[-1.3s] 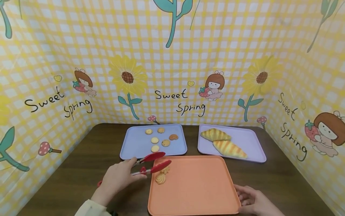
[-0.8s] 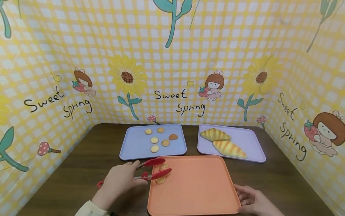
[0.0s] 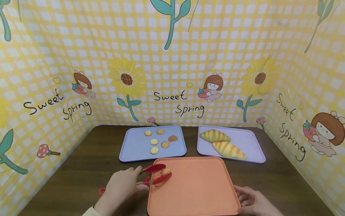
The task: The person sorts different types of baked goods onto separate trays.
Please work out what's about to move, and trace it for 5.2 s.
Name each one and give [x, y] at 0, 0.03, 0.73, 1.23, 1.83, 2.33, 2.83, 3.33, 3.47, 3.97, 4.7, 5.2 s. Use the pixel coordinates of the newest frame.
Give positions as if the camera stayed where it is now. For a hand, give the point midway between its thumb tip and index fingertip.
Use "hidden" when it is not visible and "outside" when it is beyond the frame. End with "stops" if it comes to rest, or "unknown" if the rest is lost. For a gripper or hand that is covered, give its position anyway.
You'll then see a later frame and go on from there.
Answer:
red and steel tongs: [144, 177] [144, 177] [147, 178] [150, 173] [142, 166] [136, 160] [129, 154] [126, 150] stops
star-shaped ridged cookie: [166, 172] [166, 172] [172, 172] [174, 166] [168, 154] [161, 148] [152, 142] [145, 138] [143, 137] [142, 139] stops
left hand: [139, 179] [139, 180] [143, 181] [143, 177] [137, 168] [130, 163] [123, 158] [120, 154] [119, 154] [120, 151] stops

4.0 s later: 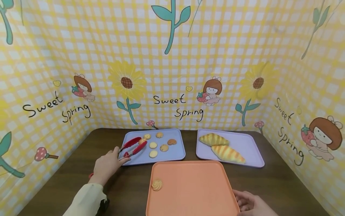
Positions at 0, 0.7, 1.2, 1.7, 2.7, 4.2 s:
red and steel tongs: [125, 152] [125, 151] [124, 152] [123, 152] [130, 165] [129, 185]
left hand: [119, 154] [120, 153] [119, 154] [117, 154] [125, 169] [124, 187]

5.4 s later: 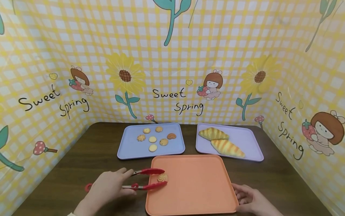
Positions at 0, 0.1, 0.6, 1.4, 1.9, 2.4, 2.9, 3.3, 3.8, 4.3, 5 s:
red and steel tongs: [135, 179] [135, 179] [138, 179] [130, 168] [123, 163] [122, 160] [122, 158] [122, 156] [123, 156] [122, 155] [109, 165]
round swirl cookie: [162, 178] [163, 178] [167, 173] [158, 156] [148, 149] [144, 148] stops
left hand: [130, 183] [130, 183] [133, 182] [126, 172] [118, 167] [117, 162] [118, 159] [118, 158] [118, 158] [115, 160] [103, 166]

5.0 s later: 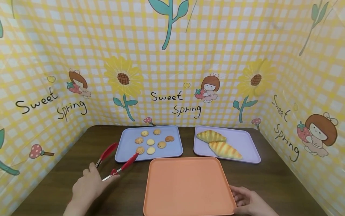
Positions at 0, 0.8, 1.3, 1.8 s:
red and steel tongs: [107, 167] [99, 181] [100, 186] [100, 187]
left hand: [100, 168] [93, 184] [95, 192] [96, 191]

